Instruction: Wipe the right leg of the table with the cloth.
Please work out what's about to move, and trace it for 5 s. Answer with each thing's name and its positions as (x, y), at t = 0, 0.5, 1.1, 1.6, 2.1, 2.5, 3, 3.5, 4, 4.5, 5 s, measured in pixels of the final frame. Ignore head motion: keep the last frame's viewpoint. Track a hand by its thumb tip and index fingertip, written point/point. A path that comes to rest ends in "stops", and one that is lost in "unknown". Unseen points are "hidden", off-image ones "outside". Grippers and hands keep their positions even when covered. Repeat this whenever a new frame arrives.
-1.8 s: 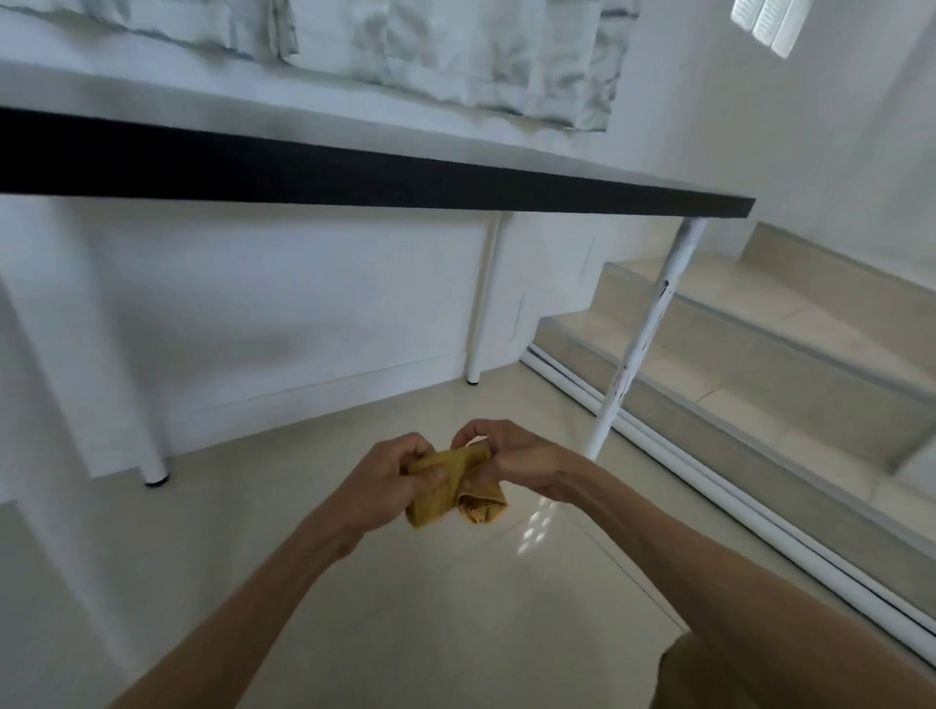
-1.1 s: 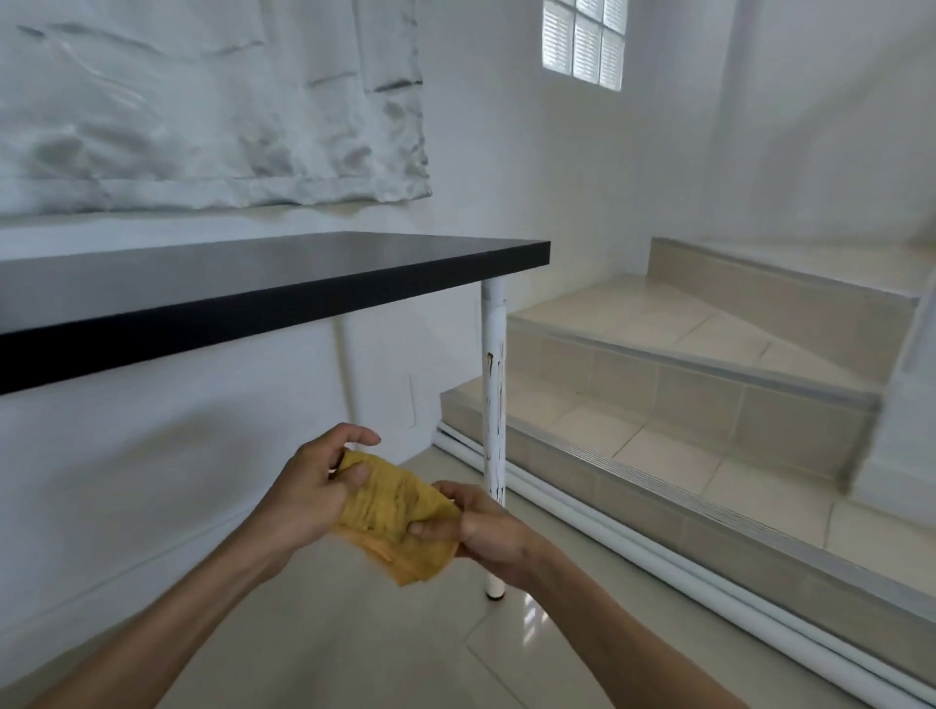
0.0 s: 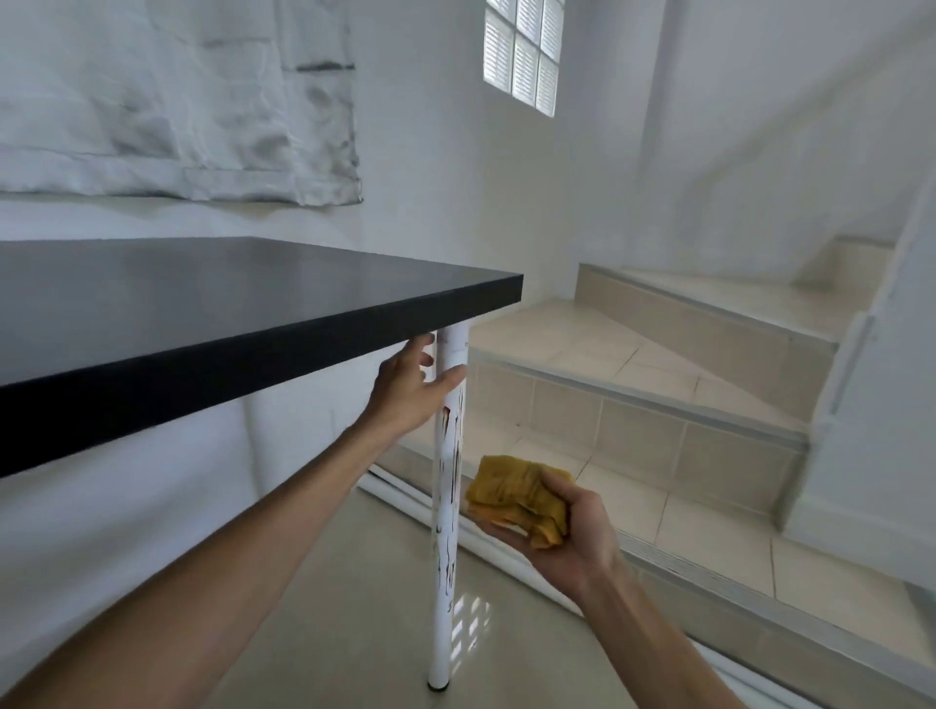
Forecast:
yellow cloth: (518, 498) (515, 438) (501, 418) (494, 375) (468, 452) (478, 434) (450, 531) (456, 403) (457, 438) (461, 470) (454, 464)
left hand: (464, 368)/(439, 340) (464, 346)/(444, 334) (460, 353)/(442, 353) (456, 353)/(437, 340) (453, 356)/(433, 345) (457, 354)/(437, 346) (458, 354)/(436, 345) (460, 352)/(439, 343) (458, 352)/(438, 343) (451, 344)/(437, 351) (452, 344)/(436, 353)
right hand: (537, 480)/(502, 474) (531, 422)/(518, 418) (518, 400)/(505, 399) (505, 343)/(482, 361) (460, 482)/(464, 437) (480, 403)/(448, 413) (463, 503)/(438, 515) (470, 380)/(446, 367) (465, 410)/(444, 397) (466, 447)/(441, 451) (458, 448)/(446, 441)

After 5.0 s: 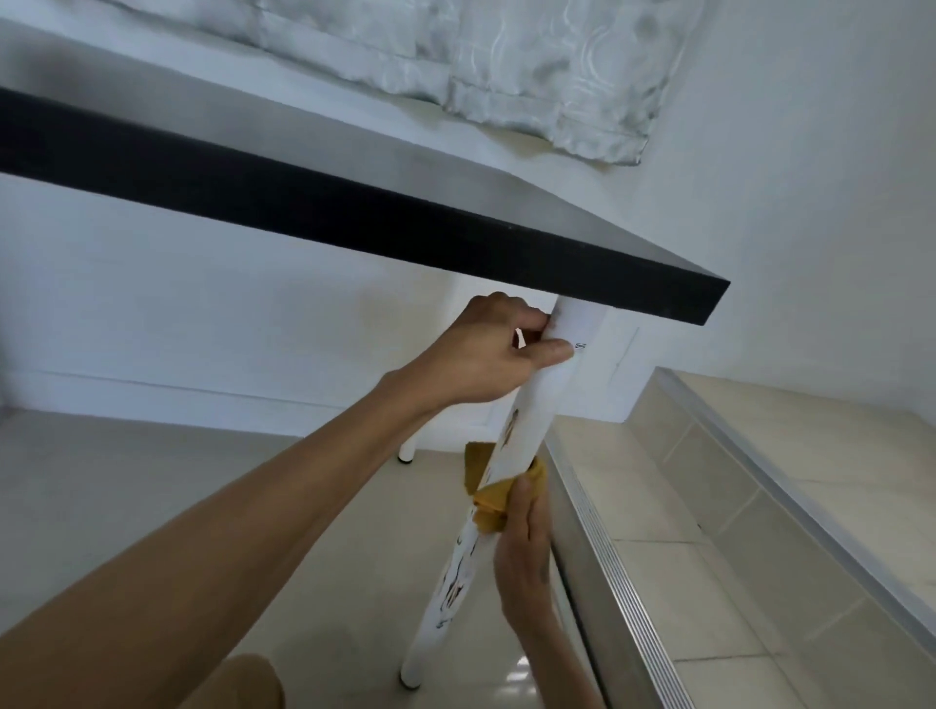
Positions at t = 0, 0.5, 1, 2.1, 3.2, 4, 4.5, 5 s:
yellow cloth: (499, 488) (535, 423) (494, 430) (494, 510) (484, 546) (523, 477) (483, 553) (516, 486)
left hand: (565, 341)/(548, 345) (566, 337)/(550, 345) (475, 406)/(487, 410) (482, 450)/(501, 499) (463, 509)/(481, 546) (507, 446)/(508, 424) (460, 533)/(467, 524) (494, 458)/(501, 454)
right hand: (520, 475)/(508, 456) (534, 417)/(569, 380) (521, 424)/(497, 409) (536, 362)/(554, 361) (531, 370)/(544, 370) (529, 374)/(536, 363) (526, 376)/(536, 371) (529, 377)/(537, 374)

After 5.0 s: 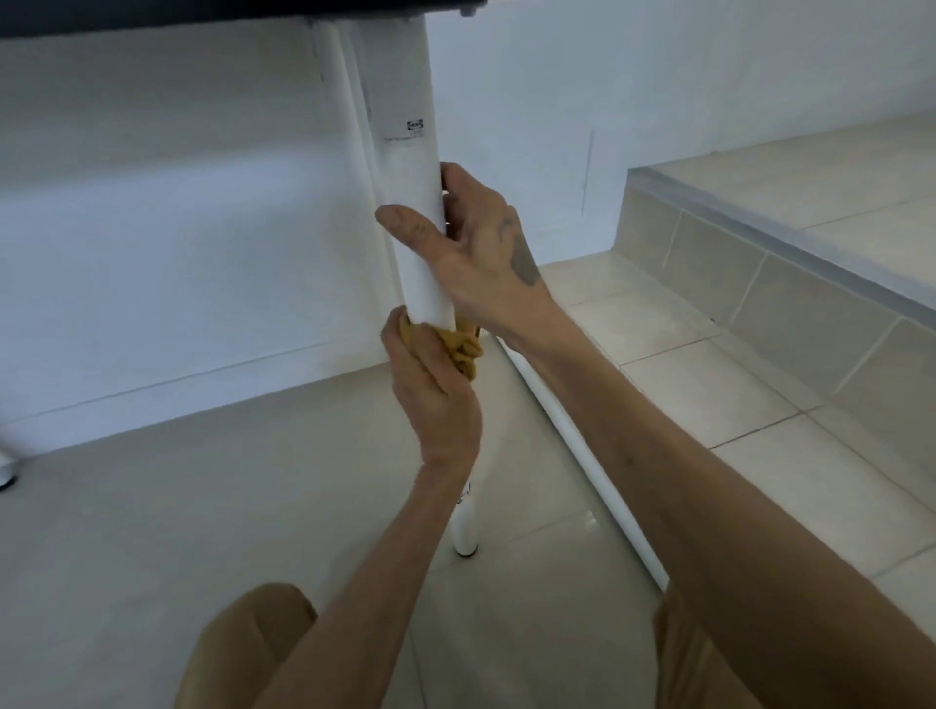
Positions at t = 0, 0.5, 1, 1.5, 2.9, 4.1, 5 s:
yellow cloth: (452, 345) (466, 501) (464, 481) (469, 501) (513, 505) (463, 480) (459, 509)
left hand: (411, 323)/(426, 318) (442, 486)/(460, 484) (436, 474)/(457, 465) (438, 494)/(448, 483) (460, 481)/(440, 472) (458, 433)/(441, 402) (464, 408)/(434, 381)
right hand: (391, 206)/(414, 203) (390, 203)/(417, 212) (399, 206)/(419, 210) (400, 214)/(417, 206) (519, 494)/(515, 487) (441, 505)/(458, 452) (451, 528)/(459, 474)

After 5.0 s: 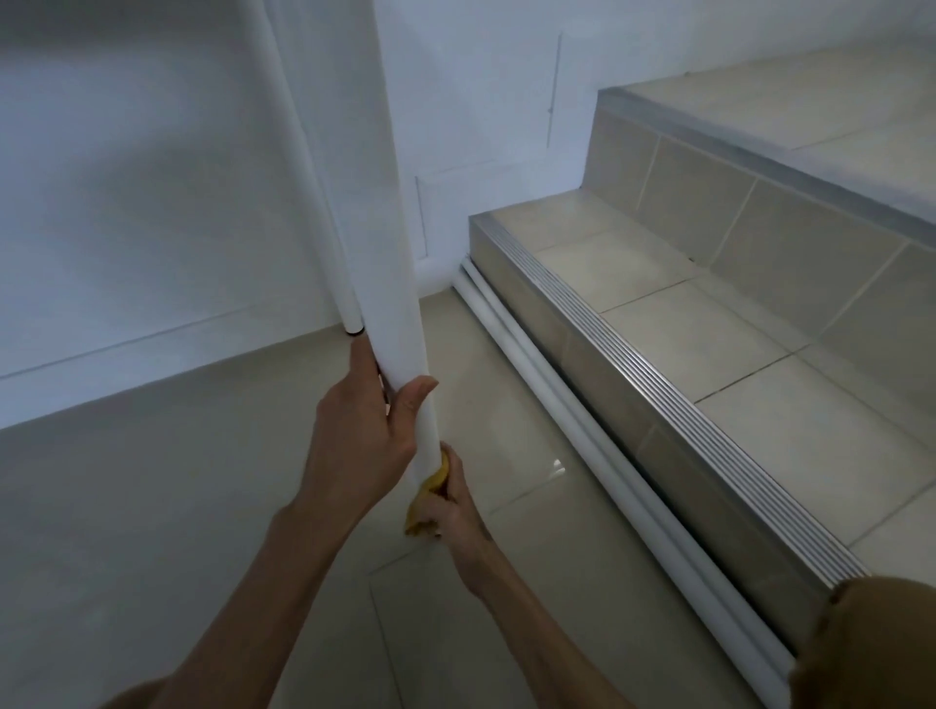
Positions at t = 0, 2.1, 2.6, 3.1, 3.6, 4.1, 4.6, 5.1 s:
yellow cloth: (429, 491) (428, 519) (434, 430) (411, 446) (408, 352) (360, 194) (373, 177) outside
left hand: (428, 370)/(386, 337) (434, 382)/(397, 347) (432, 389)/(402, 361) (396, 293)/(378, 267) (358, 264)/(383, 220) (351, 282)/(364, 250) (364, 287)/(396, 308) (363, 290)/(371, 337)
right hand: (420, 515)/(426, 449) (427, 530)/(427, 485) (395, 407)/(404, 409) (384, 455)/(390, 419) (354, 350)/(378, 308) (303, 126)/(346, 135) (365, 98)/(357, 166) outside

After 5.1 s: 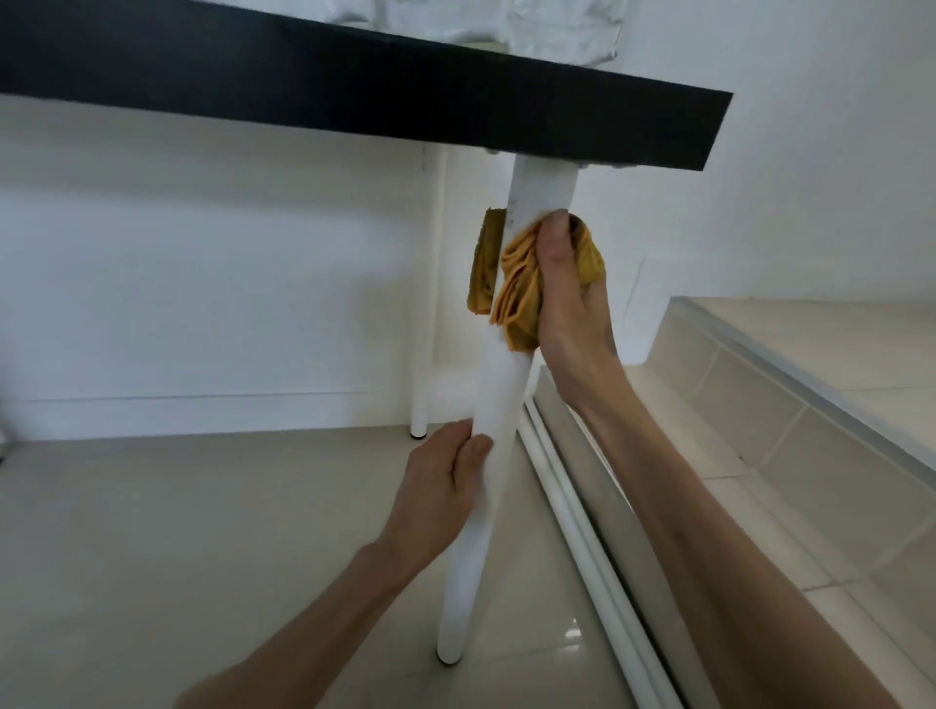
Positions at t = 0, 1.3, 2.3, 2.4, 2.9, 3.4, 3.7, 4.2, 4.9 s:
yellow cloth: (529, 278) (485, 502) (452, 636) (452, 642) (464, 647) (540, 646) (539, 650) (512, 616) (529, 609)
left hand: (478, 435)/(475, 470) (508, 391)/(501, 383) (484, 526)/(474, 499) (486, 528)/(475, 501) (482, 523)/(473, 499) (480, 588)/(466, 604) (507, 614)/(506, 624) (490, 533)/(529, 591) (500, 570)/(507, 589)
right hand: (544, 220)/(527, 269) (463, 476)/(474, 462) (431, 645)/(447, 604) (430, 651)/(444, 610) (453, 657)/(467, 606) (536, 653)/(515, 618) (531, 644)/(519, 608) (505, 615)/(517, 570) (575, 577)/(562, 583)

